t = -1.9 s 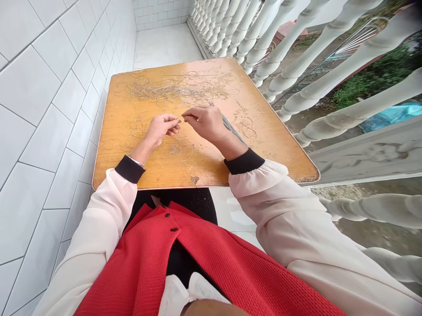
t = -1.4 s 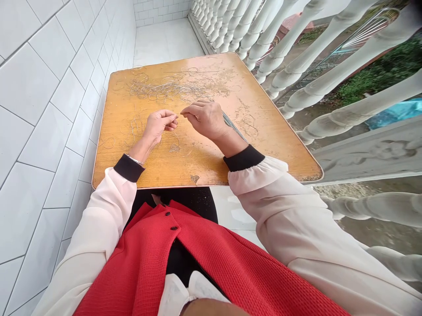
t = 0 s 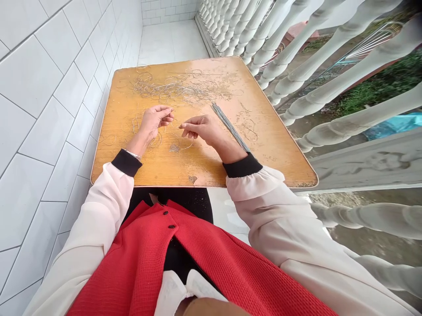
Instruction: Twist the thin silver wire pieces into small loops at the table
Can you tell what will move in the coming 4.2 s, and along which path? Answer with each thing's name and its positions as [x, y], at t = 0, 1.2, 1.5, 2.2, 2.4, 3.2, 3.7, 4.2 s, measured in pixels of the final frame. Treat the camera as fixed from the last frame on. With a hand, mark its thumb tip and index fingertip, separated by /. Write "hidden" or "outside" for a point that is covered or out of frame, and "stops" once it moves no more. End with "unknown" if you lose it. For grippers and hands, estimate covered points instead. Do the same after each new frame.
thin curved silver wire: [181, 139] [177, 133] [177, 130] [184, 140] [192, 145] [174, 121] stops
left hand: [174, 107]/[171, 111] [177, 112]/[173, 109] [175, 115]/[173, 118] [180, 128]/[179, 130] [181, 127]/[180, 130] [171, 112]/[172, 115] [170, 108]/[170, 112] [174, 110]/[173, 113]
right hand: [176, 124]/[181, 130] [172, 125]/[177, 130] [174, 125]/[178, 130] [184, 110]/[185, 114] [188, 105]/[187, 113] [175, 119]/[179, 126] [179, 116]/[179, 123] [179, 115]/[181, 123]

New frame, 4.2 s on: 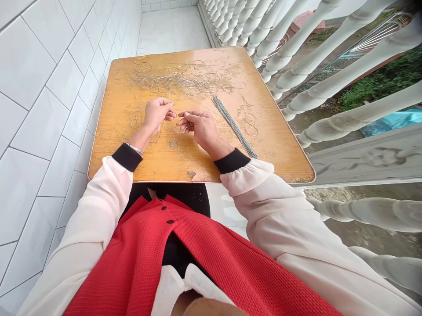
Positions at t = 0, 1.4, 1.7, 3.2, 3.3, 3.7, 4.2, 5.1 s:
thin curved silver wire: [175, 115] [188, 122] [185, 130] [187, 128] [185, 127] [168, 125] [163, 118] [166, 115]
left hand: [173, 103]/[172, 107] [173, 142]/[173, 142] [173, 141]/[173, 147] [174, 137]/[178, 127] [172, 137]/[175, 126] [159, 133]/[157, 122] [157, 128]/[157, 120] [174, 150]/[179, 142]
right hand: [178, 109]/[180, 117] [195, 115]/[194, 118] [185, 123]/[188, 129] [191, 122]/[188, 126] [189, 123]/[185, 127] [173, 124]/[169, 127] [187, 111]/[181, 112] [175, 108]/[171, 113]

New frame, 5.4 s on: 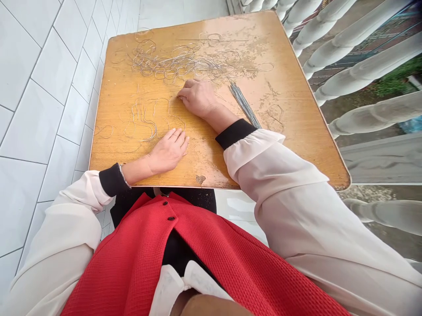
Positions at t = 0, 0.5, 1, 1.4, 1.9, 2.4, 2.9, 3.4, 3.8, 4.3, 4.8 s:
thin curved silver wire: [171, 104] [169, 110] [182, 120] [184, 117] [185, 119] [185, 117] [185, 118] [184, 117] [185, 118] [188, 117] [184, 120]
left hand: [183, 151]/[188, 139] [161, 108]/[168, 110] [175, 113]/[177, 118] [177, 109]/[182, 114] [178, 108]/[181, 114] [181, 109]/[183, 114] [182, 109]/[183, 113] [183, 108]/[184, 115] [186, 111]/[186, 116] [187, 112]/[191, 113] [173, 113]/[176, 113]
right hand: [183, 96]/[177, 101] [195, 111]/[193, 116] [184, 121]/[183, 124] [183, 117]/[186, 120] [180, 116]/[186, 119] [182, 113]/[188, 118] [183, 115]/[186, 119] [181, 114]/[187, 120] [179, 116]/[187, 122] [188, 120]/[188, 123] [188, 123]/[187, 117]

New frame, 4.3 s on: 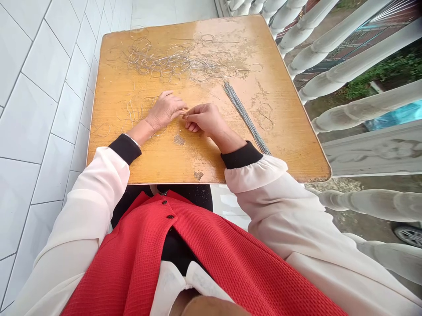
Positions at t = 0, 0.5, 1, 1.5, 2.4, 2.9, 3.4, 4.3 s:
thin curved silver wire: [184, 116] [180, 119] [180, 118] [181, 120] [183, 118] [184, 119] [171, 118] [168, 115]
left hand: [183, 111]/[187, 112] [169, 112]/[172, 112] [177, 108]/[177, 115] [179, 111]/[175, 120] [179, 106]/[177, 112] [179, 114]/[181, 113] [165, 103]/[171, 104] [168, 134]/[169, 138]
right hand: [184, 119]/[185, 122] [184, 122]/[184, 115] [184, 113]/[184, 119] [183, 119]/[185, 120] [183, 113]/[184, 114] [187, 116]/[185, 117] [185, 125]/[179, 124] [181, 121]/[174, 126]

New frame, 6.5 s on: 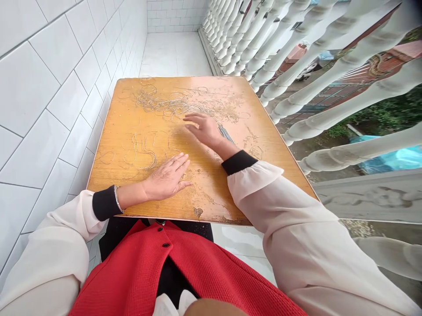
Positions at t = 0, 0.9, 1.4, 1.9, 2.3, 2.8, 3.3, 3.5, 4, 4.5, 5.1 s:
thin bent silver wire: hidden hidden hidden hidden hidden [150, 110] [175, 88] [189, 52] [188, 110] [192, 130] [213, 125]
left hand: [191, 183]/[189, 162] [138, 126]/[141, 121] [130, 122]/[132, 118] [137, 111]/[139, 113] [135, 113]/[138, 117] [129, 112]/[133, 120] [118, 110]/[124, 109] [112, 101]/[117, 98] [143, 105]/[143, 103] [185, 140]/[183, 138] [185, 147]/[186, 146]
right hand: [186, 124]/[180, 120] [196, 61]/[193, 63] [197, 81]/[192, 85] [188, 111]/[185, 112] [174, 111]/[169, 114] [156, 113]/[152, 120] [183, 84]/[182, 83] [198, 70]/[198, 67] [195, 106]/[199, 105] [193, 120]/[202, 127] [219, 120]/[229, 118]

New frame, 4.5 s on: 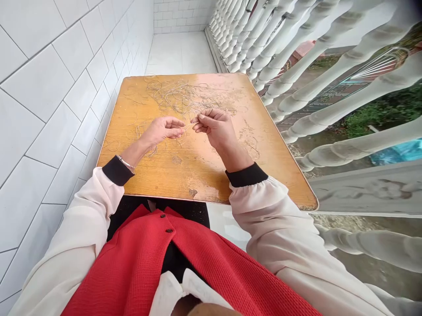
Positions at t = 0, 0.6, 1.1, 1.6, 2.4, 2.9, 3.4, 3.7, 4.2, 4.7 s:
thin bent silver wire: [191, 121] [212, 117] [212, 109] [198, 116] [184, 140] [181, 141] [184, 136] [182, 140] [179, 142] [177, 140]
left hand: [185, 130]/[183, 128] [185, 137]/[186, 136] [171, 99]/[172, 99] [187, 119]/[187, 120] [180, 138]/[178, 143] [175, 142]/[176, 148] [172, 132]/[173, 139] [175, 136]/[174, 143] [176, 137]/[174, 144] [172, 134]/[171, 141]
right hand: [192, 112]/[200, 118] [217, 112]/[226, 109] [216, 105]/[222, 108] [201, 111]/[207, 115] [183, 126]/[190, 130] [188, 133]/[188, 139] [194, 124]/[196, 130] [189, 129]/[192, 133] [187, 127]/[190, 132] [182, 129]/[185, 133]

